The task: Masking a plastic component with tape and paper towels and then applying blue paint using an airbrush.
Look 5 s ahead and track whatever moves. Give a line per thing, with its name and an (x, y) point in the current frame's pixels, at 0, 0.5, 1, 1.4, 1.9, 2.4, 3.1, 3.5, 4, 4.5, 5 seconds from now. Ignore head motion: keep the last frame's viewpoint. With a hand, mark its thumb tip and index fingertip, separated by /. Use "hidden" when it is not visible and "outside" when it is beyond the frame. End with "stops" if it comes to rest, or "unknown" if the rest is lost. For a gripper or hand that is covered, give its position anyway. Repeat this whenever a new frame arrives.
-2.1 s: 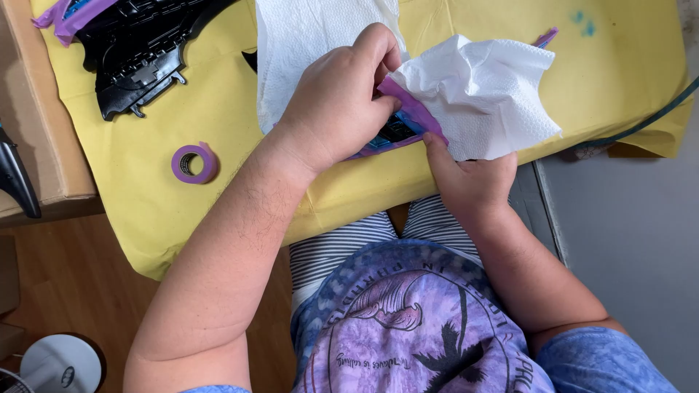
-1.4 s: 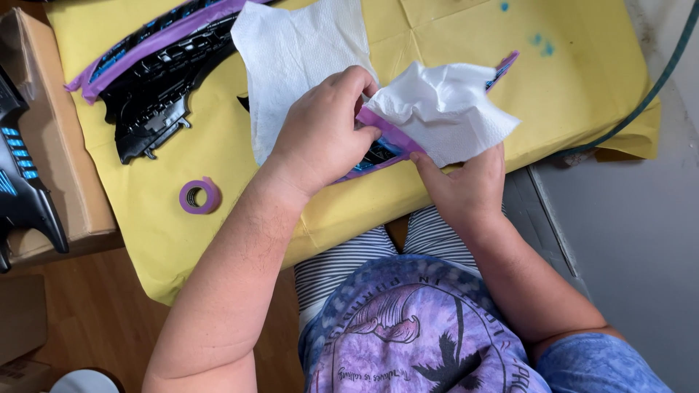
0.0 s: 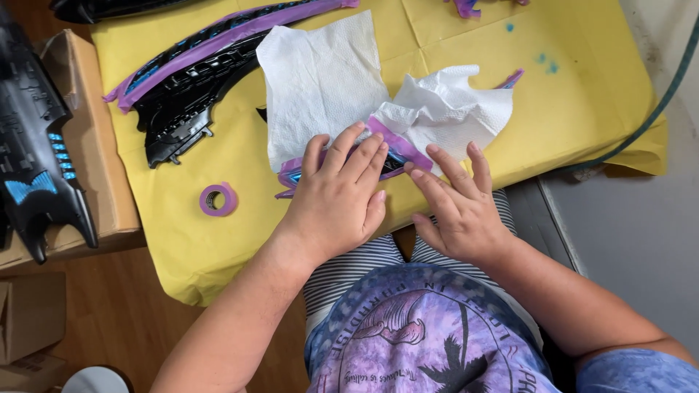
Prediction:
black plastic wing with taped blue panel: (391, 162) (373, 166) (370, 164) (362, 166) (376, 167) (421, 186) (428, 192) (432, 196) (433, 197) (436, 196) (441, 190)
flat white paper towel: (323, 81) (323, 81) (323, 81) (306, 89) (320, 94) (341, 142) (382, 154) (382, 169) (394, 207) (387, 176) (398, 193)
crumpled white paper towel: (448, 111) (448, 111) (448, 111) (438, 105) (449, 111) (473, 105) (467, 108) stops
short purple tape strip: hidden (348, 174) (348, 174) (348, 174) (348, 174) (348, 174) (424, 215) (426, 219) stops
left hand: (383, 193)/(385, 146) (311, 168)/(320, 148) (314, 170)/(320, 161) (332, 188)/(313, 157) (325, 204)/(281, 155) (371, 272)/(339, 238) (386, 249)/(414, 255) (388, 254)/(418, 261) stops
right hand: (414, 211)/(414, 175) (407, 201)/(403, 187) (396, 189)/(390, 185) (384, 151)/(374, 152) (428, 210)/(421, 208) (448, 218)/(439, 207) (443, 214)/(442, 208) (446, 215)/(446, 215) (448, 210)/(446, 217) (456, 223)/(452, 230) (450, 213)/(449, 220)

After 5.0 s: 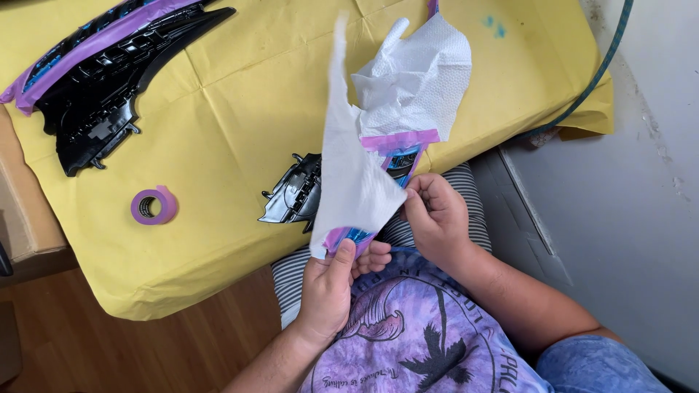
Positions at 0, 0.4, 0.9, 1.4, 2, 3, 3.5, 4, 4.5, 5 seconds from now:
black plastic wing with taped blue panel: (400, 168) (396, 178) (396, 176) (395, 175) (375, 157) (363, 155) stops
flat white paper towel: (352, 175) (308, 138) (326, 139) (325, 135) (308, 139) (289, 50) stops
crumpled white paper towel: (415, 82) (424, 87) (422, 87) (422, 84) (399, 72) (392, 68) stops
short purple tape strip: (384, 201) (383, 203) (382, 201) (384, 204) (383, 189) (384, 186) (381, 181) (368, 165) (365, 160) (364, 159)
left hand: (347, 241)/(380, 245) (344, 239)/(380, 248) (342, 237)/(374, 239) (341, 233)/(371, 233) (316, 228)/(345, 222) (358, 183)/(363, 192) (359, 176)/(364, 187) (349, 154)/(345, 173) (345, 145)/(340, 163) (344, 151)/(333, 165)
right hand: (408, 190)/(408, 198) (408, 199)/(410, 203) (405, 205)/(408, 212) (398, 208)/(399, 218) (404, 193)/(409, 202) (416, 177)/(407, 187) (405, 223)/(392, 169) (387, 155)/(392, 164) (380, 152)/(393, 164) (378, 148)/(395, 159)

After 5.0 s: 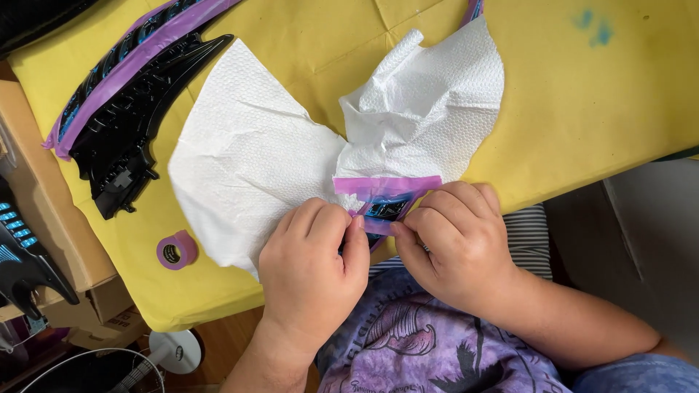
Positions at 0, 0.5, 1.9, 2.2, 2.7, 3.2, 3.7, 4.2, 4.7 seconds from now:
short purple tape strip: (378, 226) (378, 226) (391, 224) stops
left hand: (354, 218)/(337, 241) (354, 219)/(337, 241) (407, 274)/(375, 219) (409, 273)/(379, 218) (411, 275)/(369, 218) stops
right hand: (396, 216)/(415, 231) (395, 215)/(414, 230) (406, 213)/(418, 223) (406, 212)/(417, 222) (405, 213)/(417, 224) (408, 212)/(420, 224) stops

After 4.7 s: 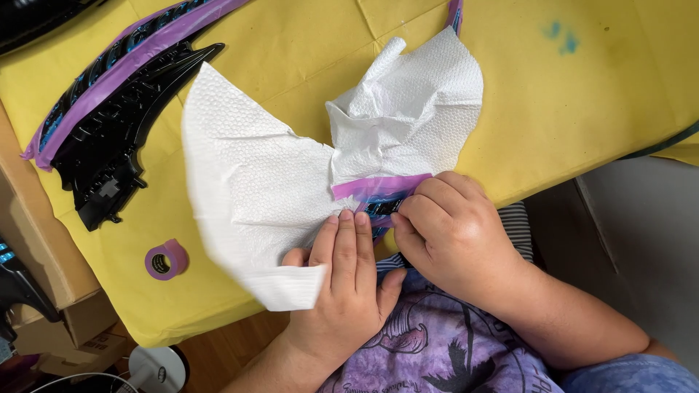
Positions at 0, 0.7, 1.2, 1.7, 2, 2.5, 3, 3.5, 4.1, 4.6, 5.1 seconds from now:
short purple tape strip: (381, 222) (381, 220) (377, 221) (381, 222) (384, 222) (374, 218) (374, 213) (373, 213) (381, 221) (351, 224) (351, 224)
left hand: (405, 269)/(362, 217) (403, 269)/(362, 217) (402, 271)/(363, 218) (400, 272)/(361, 218) (400, 270)/(362, 218) (385, 255)/(364, 215) (381, 253)/(366, 216) (380, 251)/(365, 216) (377, 258)/(358, 216) (371, 261)/(358, 223) (376, 251)/(344, 224)
right hand: (397, 207)/(412, 222) (397, 205)/(415, 221) (386, 211)/(413, 207) (379, 206)/(417, 201) (396, 198)/(420, 202) (389, 212)/(384, 211) (389, 210)/(388, 209) (396, 211)/(389, 213) (411, 223)/(408, 213) (405, 239)/(402, 214) (387, 216)/(412, 218)

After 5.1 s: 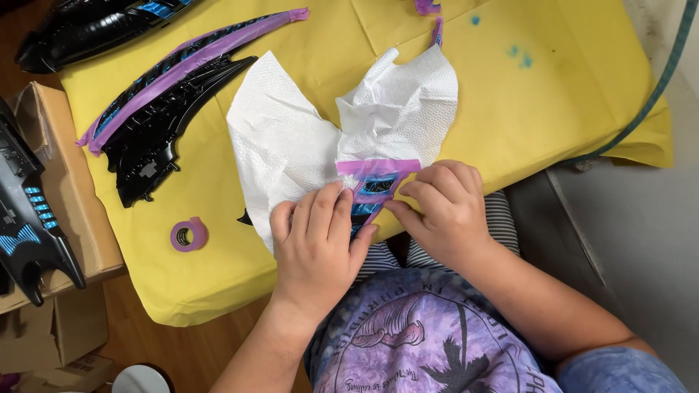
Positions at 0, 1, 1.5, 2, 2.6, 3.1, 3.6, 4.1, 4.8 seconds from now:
black plastic wing with taped blue panel: (375, 188) (353, 182) (350, 187) (352, 181) stops
flat white paper towel: (278, 142) (278, 142) (278, 142) (255, 143) (276, 152) (303, 181) (301, 184) (307, 216) (305, 161)
left hand: (374, 219)/(348, 194) (348, 218)/(326, 181) (299, 224)/(281, 195) (213, 144)/(137, 112) (293, 212)/(301, 190) (335, 228)/(330, 202) (308, 248)/(316, 215) (304, 192)/(277, 197) (320, 188)/(320, 200)
right hand: (384, 196)/(405, 195) (381, 179)/(398, 182) (391, 178)/(402, 180) (391, 176)/(402, 178) (395, 176)/(403, 177) (386, 190)/(393, 186) (345, 214)/(342, 204) (353, 213)/(354, 215) (361, 205)/(352, 202)

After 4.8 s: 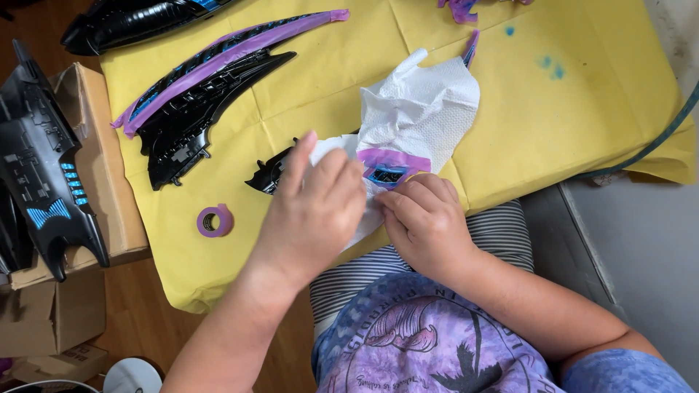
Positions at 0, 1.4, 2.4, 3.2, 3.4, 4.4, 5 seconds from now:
flat white paper towel: (341, 153) (342, 166) (344, 174) (347, 165) (354, 160) stops
airbrush with blue paint cup: hidden hidden hidden (601, 163) (497, 200) (422, 197) (423, 199)
left hand: (357, 178)/(354, 191) (390, 233)/(388, 192) (373, 228)/(374, 202) (376, 218)/(376, 200) (379, 220)/(378, 200) (360, 218)/(373, 203) (360, 219)/(374, 203)
right hand: (390, 200)/(380, 197) (499, 148)/(495, 149) outside (597, 166)/(622, 140) (479, 194)/(482, 177) (402, 194)/(405, 182) (403, 196)/(408, 184)

